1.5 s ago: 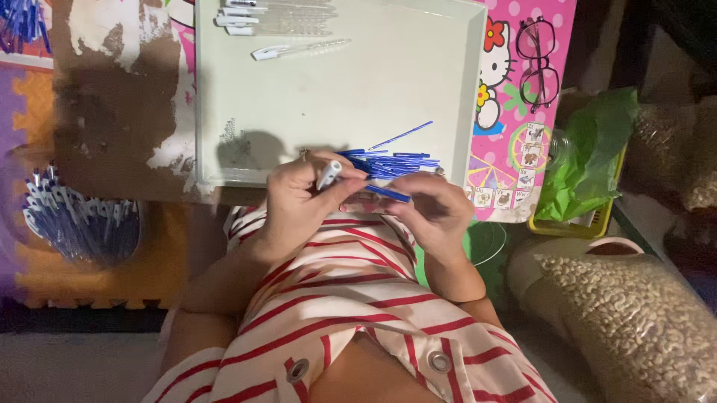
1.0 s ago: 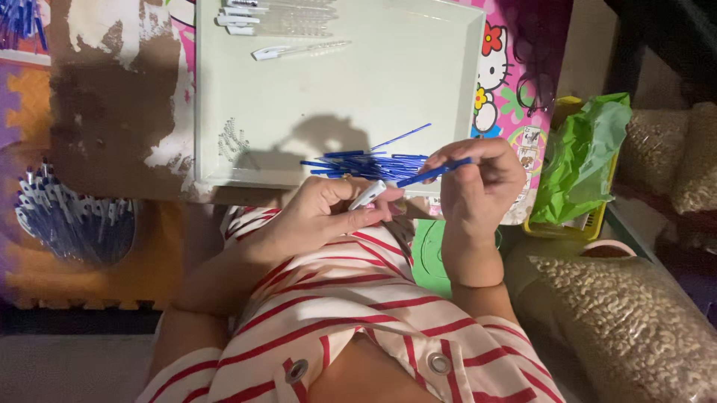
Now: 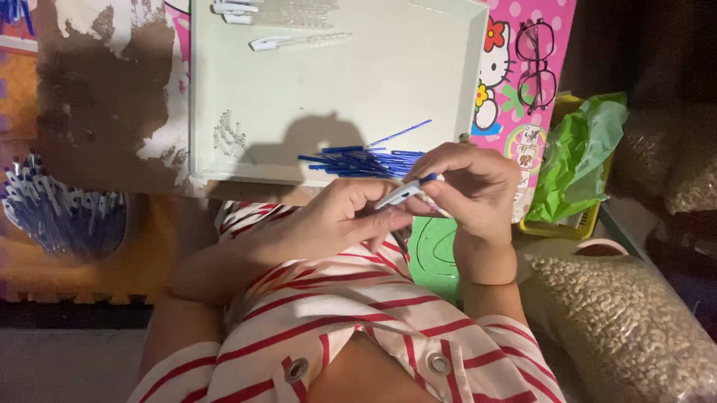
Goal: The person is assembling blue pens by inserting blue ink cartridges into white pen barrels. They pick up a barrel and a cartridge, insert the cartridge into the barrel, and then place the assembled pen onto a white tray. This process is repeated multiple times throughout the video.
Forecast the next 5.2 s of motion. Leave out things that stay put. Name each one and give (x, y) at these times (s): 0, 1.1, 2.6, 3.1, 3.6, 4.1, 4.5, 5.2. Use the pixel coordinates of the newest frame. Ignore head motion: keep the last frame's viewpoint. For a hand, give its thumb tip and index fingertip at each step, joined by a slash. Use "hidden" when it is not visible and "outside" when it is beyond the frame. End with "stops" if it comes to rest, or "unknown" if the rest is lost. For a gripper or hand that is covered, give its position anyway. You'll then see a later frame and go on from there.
clear pen barrel with white clip: (383, 203) (395, 209) (396, 205) (439, 154) (418, 158) (419, 162) (414, 160) (426, 163)
blue pen plunger tube: (427, 179) (437, 173) (435, 179) (490, 113) (445, 97) (464, 128) (461, 120) (456, 108)
left hand: (416, 219)/(418, 229) (406, 223)/(427, 230) (402, 224)/(412, 224) (317, 155)/(337, 147) (309, 154)/(321, 147) stops
right hand: (419, 185)/(425, 174) (439, 175)/(433, 168) (417, 211)/(415, 145) (506, 121)/(454, 157) (413, 144)/(406, 105) (496, 128)/(435, 173) (470, 114)/(438, 157) (426, 139)/(457, 84)

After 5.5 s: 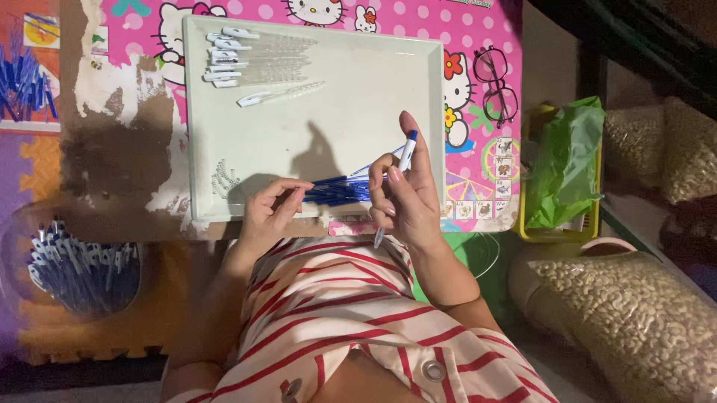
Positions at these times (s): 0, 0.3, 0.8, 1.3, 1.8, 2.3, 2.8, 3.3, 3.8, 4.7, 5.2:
clear pen barrel with white clip: (395, 185) (389, 178) (143, 184) hidden hidden hidden hidden hidden hidden hidden hidden
thin blue ink cartridge: (374, 163) (374, 163) (374, 163) (374, 163) (374, 163) (360, 160) (351, 146) (338, 199) (339, 196) (361, 209) (383, 203)
small metal spring: hidden hidden hidden hidden hidden hidden (241, 145) (326, 203) (332, 199) hidden hidden
left hand: (301, 192)/(310, 186) (368, 224)/(364, 209) (210, 191)/(220, 170) (73, 272)/(67, 280) (94, 175)/(125, 181) (237, 169)/(223, 170) (244, 147)/(236, 132) (324, 205)/(322, 194) (323, 204)/(329, 199) (352, 234)/(350, 185) (248, 107)/(244, 105)
right hand: (394, 167)/(408, 118) (404, 168)/(387, 141) (419, 193)/(410, 165) (455, 177)/(448, 166) (398, 169)/(374, 158) (385, 159)/(378, 154) (394, 152)/(391, 147) (380, 191)/(378, 191) (380, 193)/(371, 193) (391, 199)/(382, 195) (405, 194)/(395, 188)

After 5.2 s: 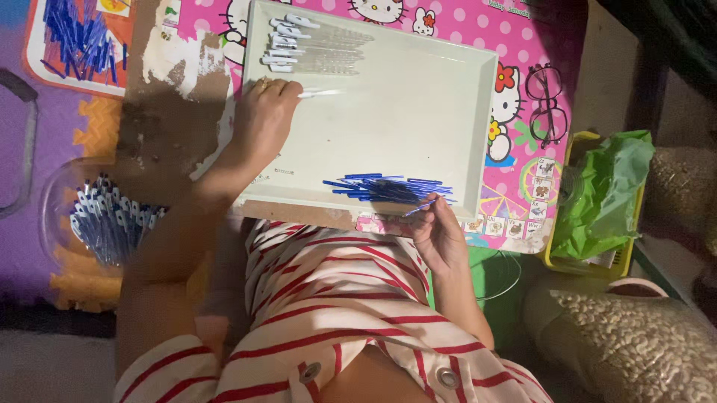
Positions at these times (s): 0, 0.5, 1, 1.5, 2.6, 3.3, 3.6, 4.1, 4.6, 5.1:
thin blue ink cartridge: (421, 208) (420, 206) (434, 180) (423, 186) hidden hidden hidden hidden hidden hidden
clear pen barrel with white clip: (325, 93) (315, 119) (352, 186) (351, 196) (365, 233) (309, 203) (343, 196) (346, 209) (384, 224) (396, 228)
blue pen plunger tube: hidden hidden hidden hidden hidden hidden (384, 198) (404, 215) (442, 202) (458, 199)
left hand: (299, 96)/(296, 95) (290, 93)/(290, 71) (364, 199)/(371, 177) (376, 198)/(386, 181) (382, 237)/(389, 226) (320, 207)/(306, 190) (376, 212)/(371, 190) (381, 213)/(379, 207) (401, 233)/(416, 242) (413, 237)/(433, 230)
right hand: (438, 203)/(429, 195) (437, 201)/(427, 193) (459, 175)/(448, 171) (448, 183)/(440, 179) (419, 229)/(419, 196) (366, 176)/(362, 172) (379, 205)/(378, 198) (419, 224)/(420, 209) (472, 197)/(466, 189) (472, 197)/(470, 188)

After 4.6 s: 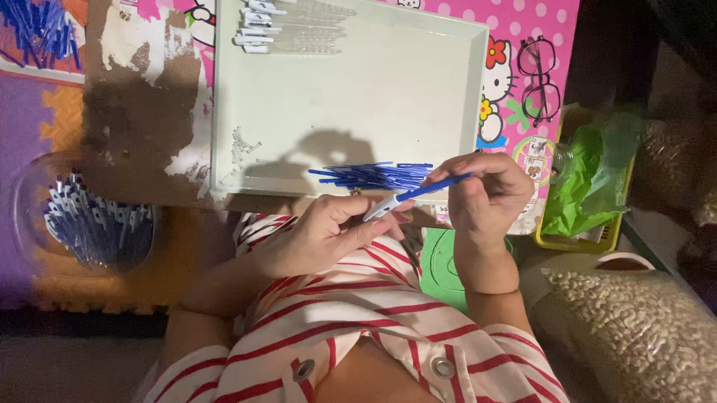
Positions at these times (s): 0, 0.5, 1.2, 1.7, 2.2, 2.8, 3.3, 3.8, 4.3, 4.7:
clear pen barrel with white clip: (372, 214) (385, 217) (398, 204) (412, 203) (414, 203) (411, 211) (415, 210) (413, 213) stops
blue pen plunger tube: (434, 187) (451, 185) (461, 170) (489, 167) (481, 171) (484, 181) (494, 174) (496, 176) (511, 177) (501, 174)
left hand: (391, 223)/(407, 231) (404, 226)/(425, 218) (415, 215)/(449, 200) (421, 222)/(457, 203) (424, 219)/(454, 215) (423, 229)/(452, 224) (422, 229)/(450, 225) (421, 231)/(449, 226) stops
right hand: (465, 181)/(459, 172) (465, 183)/(463, 172) (465, 161)/(464, 153) (490, 158)/(491, 147) (486, 171)/(479, 154) (493, 182)/(483, 166) (525, 158)/(511, 151) (527, 168)/(516, 153) (564, 161)/(552, 149) (533, 165)/(525, 149)

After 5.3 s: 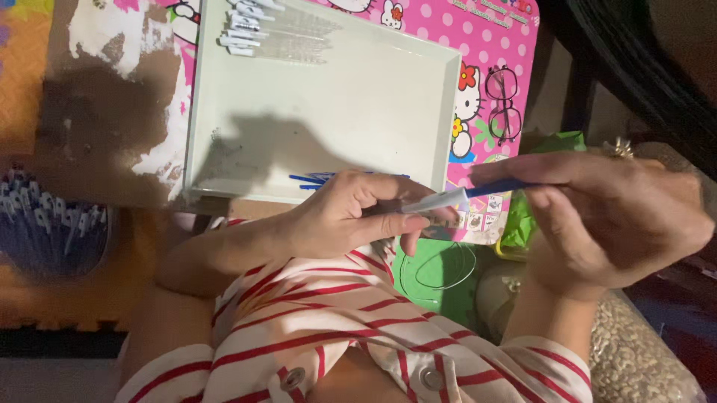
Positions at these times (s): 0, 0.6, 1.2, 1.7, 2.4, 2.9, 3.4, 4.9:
clear pen barrel with white clip: (412, 207) (410, 198) (424, 198) (418, 190) (423, 191) (424, 190) (421, 192) (389, 168)
blue pen plunger tube: (496, 187) (491, 161) (494, 172) (482, 154) (492, 155) (490, 151) (485, 153) (430, 130)
left hand: (422, 229)/(448, 218) (423, 216)/(449, 214) (436, 221)/(460, 222) (433, 213)/(457, 207) (436, 214)/(462, 208) (435, 211)/(463, 209) (431, 214)/(458, 211) (300, 164)/(308, 162)
right hand: (539, 172)/(503, 159) (500, 153)/(488, 136) (490, 171)/(483, 154) (504, 158)/(500, 148) (503, 153)/(508, 143) (495, 147)/(503, 141) (500, 182)/(499, 142) (438, 129)/(412, 155)

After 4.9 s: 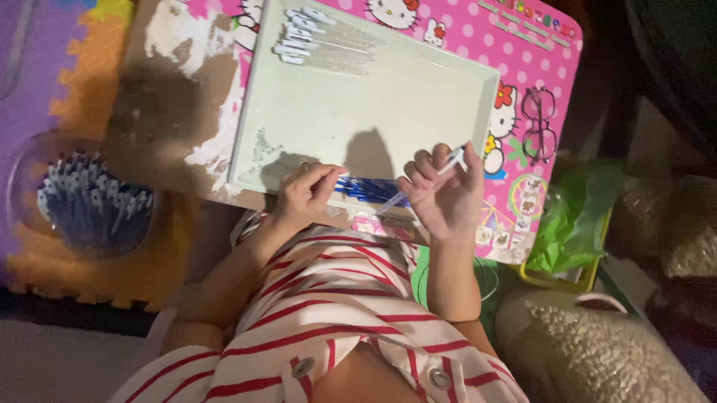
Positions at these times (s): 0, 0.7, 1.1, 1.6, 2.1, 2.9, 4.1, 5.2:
clear pen barrel with white clip: (421, 181) (425, 188) (419, 189) outside hidden hidden hidden hidden
blue pen plunger tube: (464, 148) (464, 147) (451, 166) hidden hidden hidden hidden hidden
small metal spring: hidden hidden hidden hidden hidden hidden (330, 158) (391, 220)
left hand: (336, 172)/(343, 170) (336, 169)/(344, 167) (398, 222)/(391, 213) (46, 140)/(19, 129) (83, 207)/(82, 204) (69, 182)/(30, 179) (327, 163)/(331, 151) (387, 233)/(384, 198)
right hand: (472, 147)/(444, 170) (436, 172)/(456, 125) (440, 180)/(422, 174) (478, 201)/(469, 186) (472, 192)/(467, 180) (471, 189)/(468, 181) (397, 181)/(391, 180) (497, 220)/(485, 218)

